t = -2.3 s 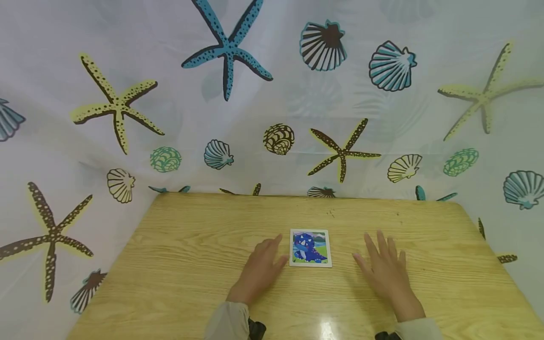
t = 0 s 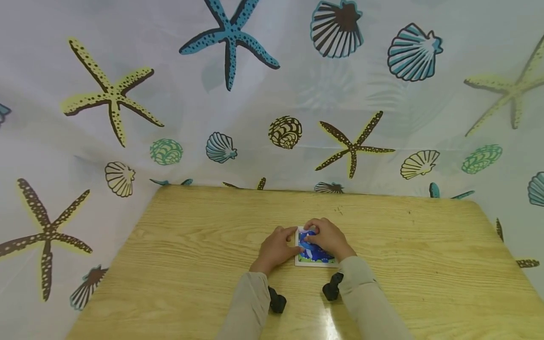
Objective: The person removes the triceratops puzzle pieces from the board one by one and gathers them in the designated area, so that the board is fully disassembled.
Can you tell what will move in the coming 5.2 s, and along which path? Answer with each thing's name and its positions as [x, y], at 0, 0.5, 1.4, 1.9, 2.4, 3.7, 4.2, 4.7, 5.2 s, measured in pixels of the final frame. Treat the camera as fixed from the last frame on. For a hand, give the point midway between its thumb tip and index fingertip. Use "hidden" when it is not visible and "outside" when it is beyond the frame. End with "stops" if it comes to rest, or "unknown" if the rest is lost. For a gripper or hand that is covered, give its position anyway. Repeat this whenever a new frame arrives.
blue corner puzzle piece: [304, 235] [305, 235] [304, 235] [319, 229] [347, 234] stops
right hand: [287, 228] [287, 228] [290, 223] [304, 216] [328, 219] [329, 217] [308, 215] [294, 227] [290, 230]

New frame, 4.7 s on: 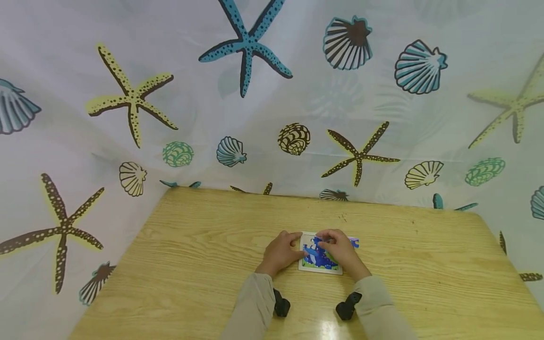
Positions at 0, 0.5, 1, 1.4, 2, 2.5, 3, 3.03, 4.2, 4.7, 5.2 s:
blue top-edge puzzle piece with horn: [318, 242] [319, 242] [319, 242] [319, 240] [318, 240] [318, 240] [324, 236] [326, 235] [368, 243] stops
right hand: [299, 232] [295, 235] [295, 235] [298, 230] [302, 229] [302, 228] [310, 224] [311, 224] [347, 230] stops

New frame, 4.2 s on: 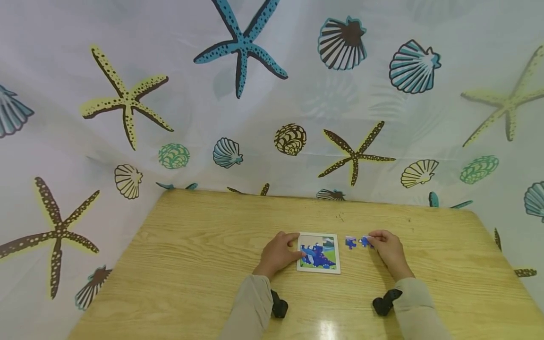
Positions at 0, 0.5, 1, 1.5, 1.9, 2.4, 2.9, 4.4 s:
right hand: [345, 229] [344, 229] [346, 227] [348, 226] [334, 223] [310, 230] stops

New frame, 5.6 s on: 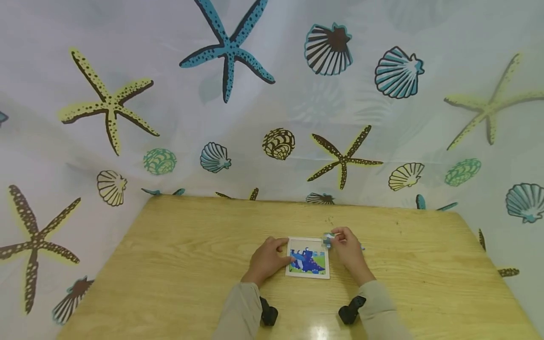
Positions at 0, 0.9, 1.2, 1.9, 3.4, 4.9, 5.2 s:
light blue and green corner puzzle piece: [328, 239] [375, 246] [374, 248] stops
right hand: [312, 229] [353, 234] [352, 235] [352, 235] [298, 238] [282, 246] [283, 244]

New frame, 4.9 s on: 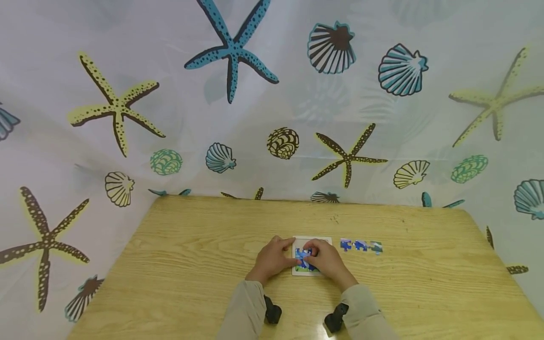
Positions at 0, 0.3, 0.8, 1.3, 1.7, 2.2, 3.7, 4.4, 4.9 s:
light blue side-edge puzzle piece: [302, 254] [301, 255] [302, 250] [320, 249] [343, 253] [347, 257] stops
right hand: [287, 245] [288, 243] [290, 240] [305, 238] [325, 240] [329, 244] [325, 238] [294, 242] [292, 244]

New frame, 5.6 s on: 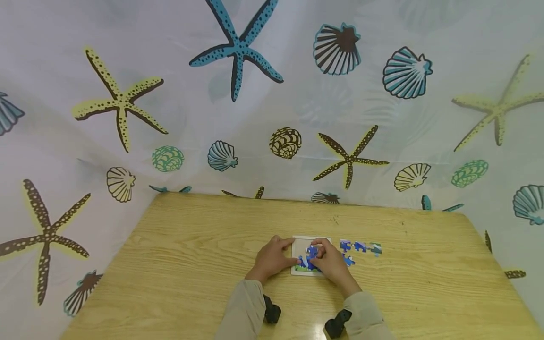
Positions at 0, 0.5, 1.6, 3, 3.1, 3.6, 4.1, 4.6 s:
dark blue center puzzle piece: [313, 251] [313, 252] [363, 261] stops
right hand: [293, 244] [294, 241] [342, 245] [344, 246] [344, 246] [328, 239] [302, 243] [300, 246]

